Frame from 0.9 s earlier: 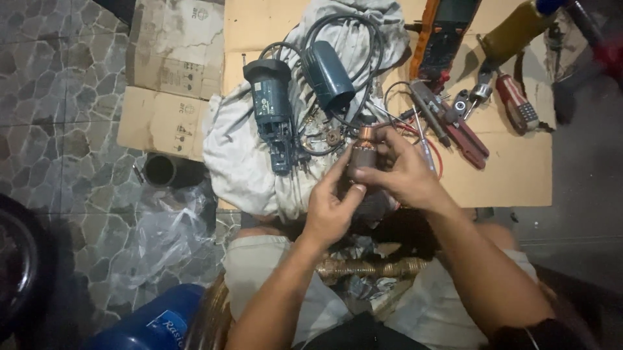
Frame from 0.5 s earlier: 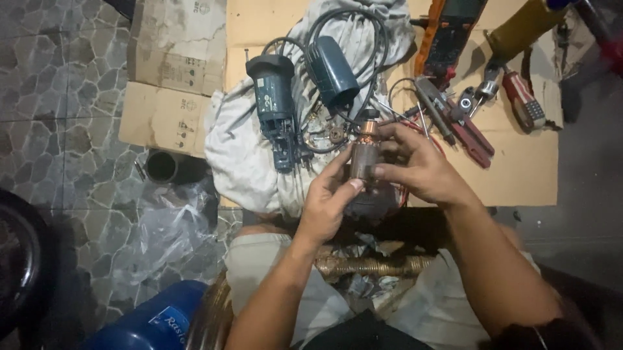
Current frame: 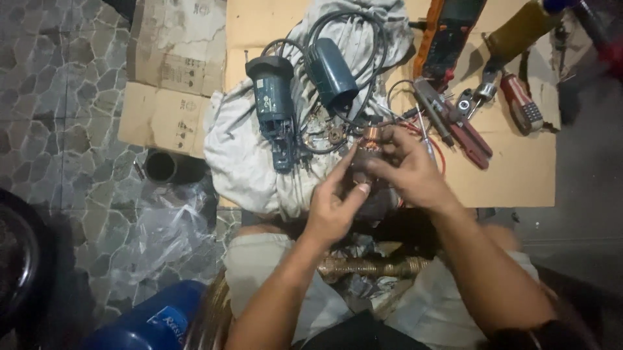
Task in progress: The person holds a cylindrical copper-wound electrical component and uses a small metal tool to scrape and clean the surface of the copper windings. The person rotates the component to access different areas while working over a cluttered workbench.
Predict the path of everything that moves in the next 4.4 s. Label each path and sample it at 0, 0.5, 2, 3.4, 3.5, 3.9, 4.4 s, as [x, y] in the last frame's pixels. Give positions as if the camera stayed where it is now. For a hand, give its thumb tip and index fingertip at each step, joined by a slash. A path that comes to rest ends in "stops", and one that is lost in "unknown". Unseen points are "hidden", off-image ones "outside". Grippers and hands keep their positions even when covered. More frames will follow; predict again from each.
left hand: [369, 194]/[359, 150] [370, 194]/[364, 151] [364, 194]/[355, 150] [361, 189]/[350, 146] stops
right hand: [364, 165]/[370, 141] [366, 156]/[374, 141] [369, 160]/[371, 146] [359, 179]/[365, 144] [363, 171]/[365, 142] [360, 170]/[362, 148] [365, 151]/[362, 142]

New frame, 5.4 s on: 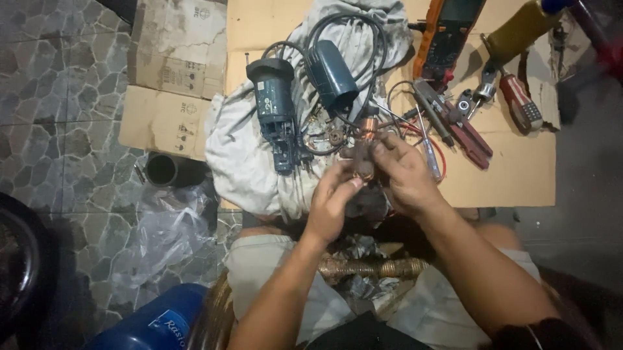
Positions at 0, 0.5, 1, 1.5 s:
right hand: [376, 145]/[366, 136] [373, 150]/[365, 137] [361, 170]/[362, 136] [363, 167]/[358, 142]

